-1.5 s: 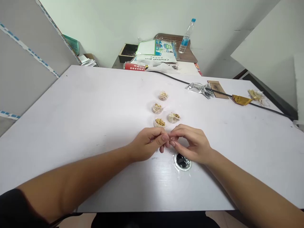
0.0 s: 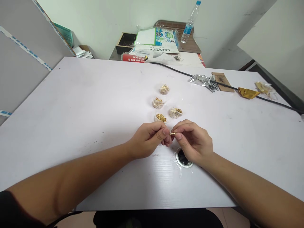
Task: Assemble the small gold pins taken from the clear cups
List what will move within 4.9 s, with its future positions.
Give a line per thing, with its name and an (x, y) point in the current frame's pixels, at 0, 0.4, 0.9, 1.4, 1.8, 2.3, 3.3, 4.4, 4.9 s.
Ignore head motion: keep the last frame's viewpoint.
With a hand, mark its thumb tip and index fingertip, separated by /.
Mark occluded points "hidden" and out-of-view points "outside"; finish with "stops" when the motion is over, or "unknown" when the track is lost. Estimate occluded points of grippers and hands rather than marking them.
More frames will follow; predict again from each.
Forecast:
small gold pin: (172, 134) (172, 134) (170, 133) (168, 132) stops
left hand: (171, 129)/(168, 142) (171, 129)/(167, 141) (169, 127)/(165, 140) (167, 124)/(163, 138) (166, 124)/(162, 137) (165, 125)/(162, 136) (165, 126)/(163, 136) (165, 123)/(162, 136) (166, 123)/(162, 136)
right hand: (176, 134)/(176, 136) (176, 135)/(175, 137) (174, 135)/(173, 137) (172, 136)/(171, 135) (171, 134)/(169, 134) (169, 134)/(168, 135) stops

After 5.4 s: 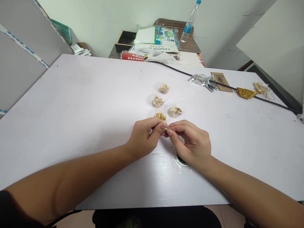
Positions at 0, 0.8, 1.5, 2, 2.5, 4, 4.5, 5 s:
left hand: (165, 124)/(163, 135) (166, 124)/(164, 136) (167, 126)/(164, 137) (166, 126)/(162, 137) (166, 123)/(162, 135) (172, 128)/(162, 132) (174, 130)/(165, 129) (176, 130)/(164, 129)

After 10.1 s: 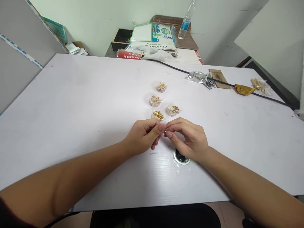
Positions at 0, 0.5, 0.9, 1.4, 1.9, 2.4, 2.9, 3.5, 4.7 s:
left hand: (169, 125)/(157, 138) (171, 128)/(165, 132) (170, 128)/(166, 138) (170, 129)/(167, 138) (171, 129)/(165, 137) (167, 131)/(164, 137) (165, 134)/(164, 139) (166, 131)/(164, 137) (169, 128)/(164, 136)

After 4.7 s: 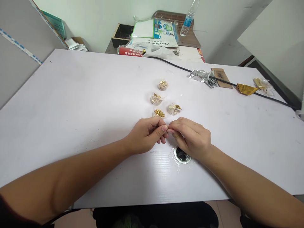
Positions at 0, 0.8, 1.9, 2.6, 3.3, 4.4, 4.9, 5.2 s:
small gold pin: (168, 130) (176, 127) (172, 133) (170, 132) (170, 131) hidden hidden (170, 131)
left hand: (170, 127)/(165, 135) (171, 128)/(163, 137) (175, 129)/(166, 140) (175, 128)/(166, 138) (171, 130)/(164, 140) (167, 132)/(161, 142) (168, 131)/(162, 141) (169, 129)/(164, 139)
right hand: (171, 129)/(167, 134) (178, 118)/(182, 140) (172, 122)/(178, 146) (170, 122)/(178, 146) (166, 123)/(177, 145) (165, 126)/(178, 144) (163, 125)/(178, 143) (165, 121)/(179, 141)

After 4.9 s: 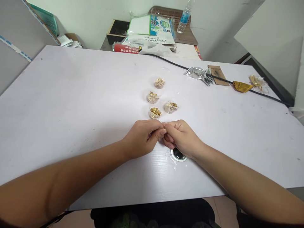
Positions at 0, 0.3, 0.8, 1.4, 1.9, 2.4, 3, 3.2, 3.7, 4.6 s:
left hand: (164, 130)/(159, 140) (165, 127)/(160, 137) (164, 122)/(160, 132) (166, 124)/(160, 137) (167, 126)/(159, 139) (166, 128)/(158, 140) (170, 127)/(163, 138) (169, 128)/(162, 138) (168, 128)/(163, 139) (165, 132)/(160, 140)
right hand: (159, 123)/(175, 141) (161, 120)/(175, 139) (170, 117)/(170, 132) (168, 124)/(172, 140) (168, 124)/(175, 143) (168, 122)/(176, 142) (167, 122)/(172, 141) (167, 123)/(171, 141) (164, 123)/(173, 143) (162, 126)/(173, 143)

